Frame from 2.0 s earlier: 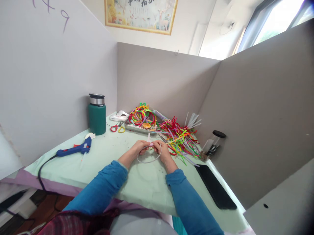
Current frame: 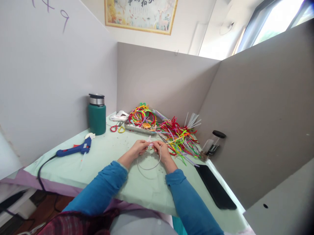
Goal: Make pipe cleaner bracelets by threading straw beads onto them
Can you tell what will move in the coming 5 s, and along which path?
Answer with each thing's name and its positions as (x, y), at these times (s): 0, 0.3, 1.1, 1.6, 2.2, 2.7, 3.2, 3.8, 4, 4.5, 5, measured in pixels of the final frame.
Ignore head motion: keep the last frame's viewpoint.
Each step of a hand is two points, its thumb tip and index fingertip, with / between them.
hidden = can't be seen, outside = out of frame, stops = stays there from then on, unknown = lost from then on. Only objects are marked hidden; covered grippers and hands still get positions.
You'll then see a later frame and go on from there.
pale pink pipe cleaner loop with straw beads: (150, 152) (150, 151) (151, 151) (151, 152) (149, 146) stops
left hand: (153, 142)/(148, 145) (152, 141)/(148, 143) (151, 143)/(154, 142) (152, 144)/(154, 145) (151, 138)/(151, 141) (152, 140)/(150, 144) (152, 140)/(148, 144) stops

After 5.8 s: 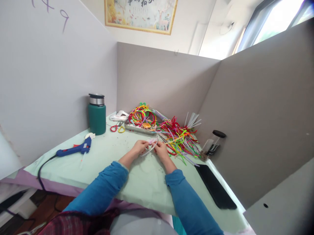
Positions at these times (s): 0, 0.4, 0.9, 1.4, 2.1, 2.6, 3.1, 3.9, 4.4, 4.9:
left hand: (152, 142)/(149, 148) (150, 143)/(148, 148) (151, 146)/(148, 150) (151, 145)/(150, 148) (153, 145)/(147, 151) (152, 143)/(148, 147) (152, 143)/(148, 147) (151, 141)/(147, 146) (149, 142)/(148, 142) (150, 142)/(152, 141)

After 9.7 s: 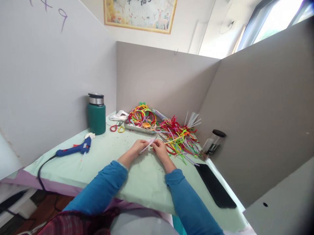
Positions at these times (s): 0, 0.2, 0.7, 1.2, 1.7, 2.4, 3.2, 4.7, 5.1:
left hand: (153, 142)/(148, 147) (152, 142)/(148, 147) (152, 143)/(148, 148) (154, 144)/(150, 149) (154, 143)/(150, 149) (151, 143)/(148, 149) (152, 142)/(147, 146) (152, 143)/(150, 143) (151, 143)/(152, 141)

